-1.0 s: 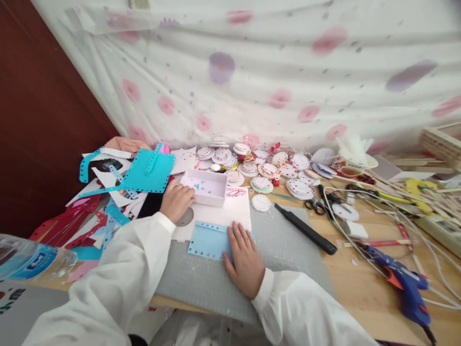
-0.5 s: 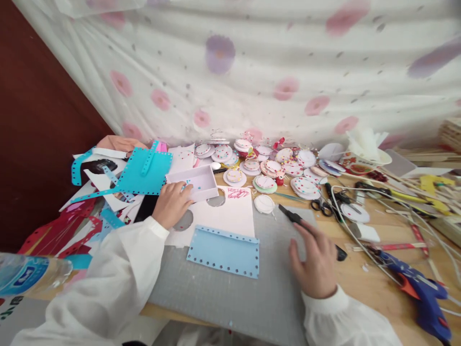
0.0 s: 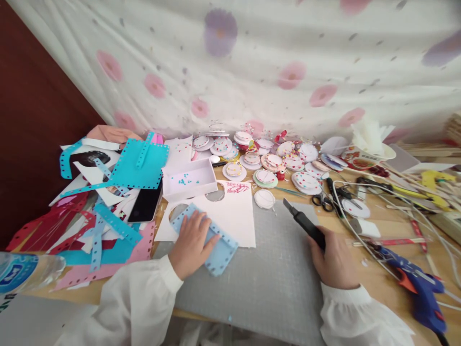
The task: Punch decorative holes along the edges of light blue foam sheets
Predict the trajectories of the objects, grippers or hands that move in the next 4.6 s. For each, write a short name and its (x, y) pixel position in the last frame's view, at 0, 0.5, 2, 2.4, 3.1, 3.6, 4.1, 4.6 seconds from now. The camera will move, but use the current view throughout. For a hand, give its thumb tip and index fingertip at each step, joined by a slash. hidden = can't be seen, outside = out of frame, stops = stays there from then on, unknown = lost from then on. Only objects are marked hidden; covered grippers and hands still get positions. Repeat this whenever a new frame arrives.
light blue punched foam sheet: (207, 239) (205, 236) (208, 235) (211, 231) (212, 228) (211, 231) (211, 237) (213, 237)
light blue punched foam strip: (215, 228) (214, 224) (219, 224) (221, 221) (223, 219) (221, 219) (222, 225) (224, 227)
black utility knife: (312, 230) (269, 273) (267, 262) (266, 261) (266, 258) (269, 260) (271, 267) (274, 262)
left hand: (218, 236)/(214, 223) (223, 224)/(199, 203) (233, 231)/(204, 202) (232, 228)/(219, 209) (231, 244)/(229, 220) (231, 225)/(210, 204) (238, 245)/(212, 208) (239, 245)/(212, 208)
right hand: (307, 236)/(311, 227) (280, 281)/(267, 263) (276, 267)/(265, 253) (275, 266)/(266, 252) (275, 267)/(267, 251) (279, 267)/(270, 252) (281, 274)/(269, 258) (285, 270)/(273, 257)

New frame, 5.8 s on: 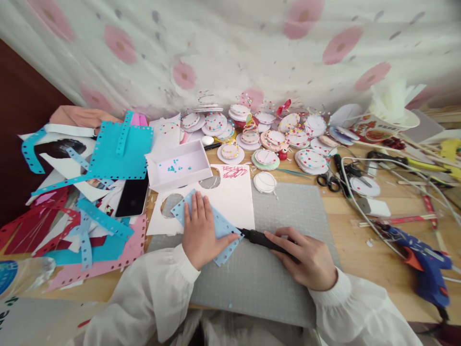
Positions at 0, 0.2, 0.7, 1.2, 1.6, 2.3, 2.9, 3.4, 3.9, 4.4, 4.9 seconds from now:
light blue punched foam sheet: (207, 228) (210, 230) (210, 230) hidden hidden hidden (212, 231) (207, 246) (203, 242) (203, 242) (227, 311)
light blue punched foam strip: (218, 215) (220, 218) (221, 220) hidden hidden hidden (222, 220) (214, 214) (56, 191) (69, 179) (69, 179)
shallow white box: (179, 166) (179, 166) (179, 166) (179, 166) (179, 166) (179, 166) (179, 166) (179, 166) (179, 166) (177, 167) (171, 180)
black utility knife: (270, 243) (273, 249) (272, 250) (260, 243) (246, 227) (231, 208) (227, 203) (269, 216) (291, 215) (298, 224) (298, 224)
right hand: (277, 247)/(266, 234) (279, 252)/(266, 239) (277, 255)/(264, 240) (265, 247)/(256, 233) (250, 232)/(244, 218) (234, 211)/(229, 199) (227, 206)/(223, 194) (270, 224)/(270, 209) (289, 223)/(294, 212) (228, 265)/(236, 258) (267, 270)/(261, 274)

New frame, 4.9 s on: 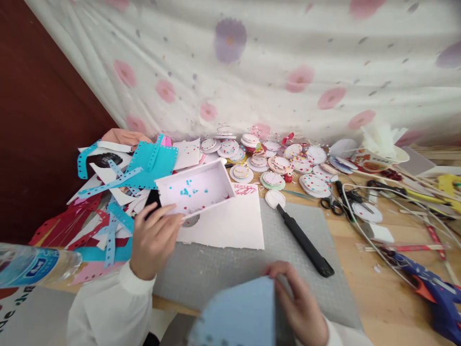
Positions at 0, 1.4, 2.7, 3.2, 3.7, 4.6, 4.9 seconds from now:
light blue punched foam sheet: (238, 315) (230, 246) (252, 254) (255, 249) (245, 235) (251, 253) (251, 253)
shallow white box: (195, 189) (232, 218) stops
small green hole punch: hidden (208, 167) (248, 237) (253, 223) (252, 215) (244, 215) (245, 216)
left hand: (178, 222)/(186, 221) (214, 172)/(210, 169) (246, 240)/(248, 231) (238, 228)/(249, 219) (223, 217)/(214, 227) (228, 226)/(217, 234) (228, 226)/(218, 234)
right hand: (277, 278)/(271, 281) (256, 225)/(252, 226) (248, 250)/(246, 232) (260, 233)/(248, 219) (258, 225)/(247, 210) (248, 224)/(241, 213) (249, 225)/(242, 215)

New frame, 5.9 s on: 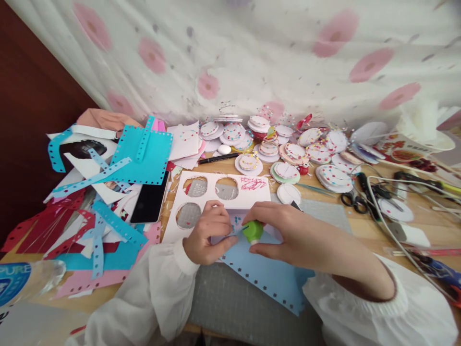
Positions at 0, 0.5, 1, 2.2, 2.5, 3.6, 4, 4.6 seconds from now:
light blue punched foam sheet: (265, 268) (266, 268) (264, 266) (265, 281) stops
small green hole punch: (253, 231) (250, 227) (248, 226) (246, 228) (247, 230) (240, 232) (251, 226) (250, 230)
left hand: (239, 237)/(228, 245) (239, 238)/(223, 246) (239, 236)/(222, 246) (236, 240)/(217, 246) (237, 242)/(219, 247) (251, 253)/(231, 238) (235, 231)/(228, 241) (234, 231)/(225, 242)
right hand: (253, 247)/(245, 230) (248, 242)/(243, 228) (246, 239)/(242, 227) (247, 240)/(243, 232) (247, 239)/(245, 234) (242, 239)/(234, 233) (250, 239)/(245, 224) (246, 245)/(242, 230)

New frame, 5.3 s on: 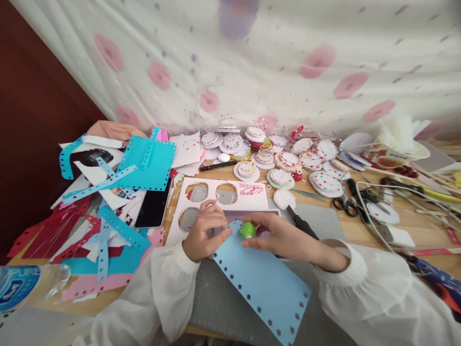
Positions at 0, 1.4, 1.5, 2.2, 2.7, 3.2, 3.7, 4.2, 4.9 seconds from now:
light blue punched foam sheet: (261, 281) (261, 279) (262, 279) (267, 279) (285, 315) (273, 301) (276, 303) (265, 301) (245, 267)
small green hole punch: (247, 231) (245, 228) (245, 230) (246, 230) (258, 254) (258, 249) (255, 247) (268, 243) (285, 252)
left hand: (232, 227)/(227, 236) (233, 230)/(226, 240) (233, 230)/(227, 240) (239, 244)/(237, 226) (266, 284)/(253, 244) (270, 281)/(254, 250) (265, 278)/(248, 248) (240, 261)/(239, 263) (220, 244)/(222, 248)
right hand: (242, 244)/(239, 231) (243, 244)/(238, 229) (242, 244)/(241, 233) (244, 242)/(244, 235) (258, 266)/(253, 259) (260, 260)/(250, 254) (255, 258)/(249, 250) (267, 260)/(256, 245) (285, 271)/(272, 250)

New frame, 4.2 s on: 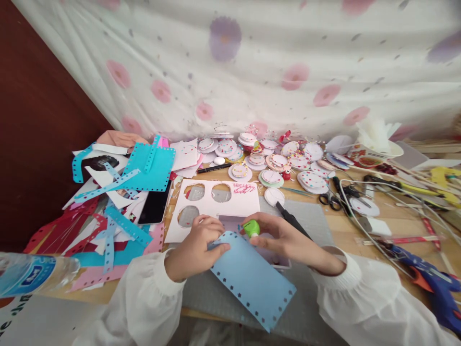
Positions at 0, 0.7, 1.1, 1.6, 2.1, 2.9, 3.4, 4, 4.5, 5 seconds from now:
light blue punched foam sheet: (251, 279) (232, 248) (246, 292) (236, 296) (261, 279) (238, 256) (244, 278) (243, 267) (243, 264) (241, 264)
small green hole punch: (252, 228) (266, 235) (270, 236) (242, 236) (241, 239) (225, 216) (226, 226) (227, 220) (235, 223) (229, 225)
left hand: (230, 246)/(230, 249) (212, 230)/(213, 234) (212, 225)/(216, 231) (246, 233)/(243, 223) (242, 225)/(242, 233) (241, 223)/(230, 212) (229, 218)/(230, 223) (236, 221)/(234, 220) (240, 232)/(237, 217) (235, 234)/(228, 220)
right hand: (250, 240)/(243, 230) (264, 248)/(256, 235) (265, 252)/(256, 238) (244, 258)/(245, 237) (253, 253)/(236, 220) (255, 222)/(253, 223) (255, 230)/(254, 241) stops

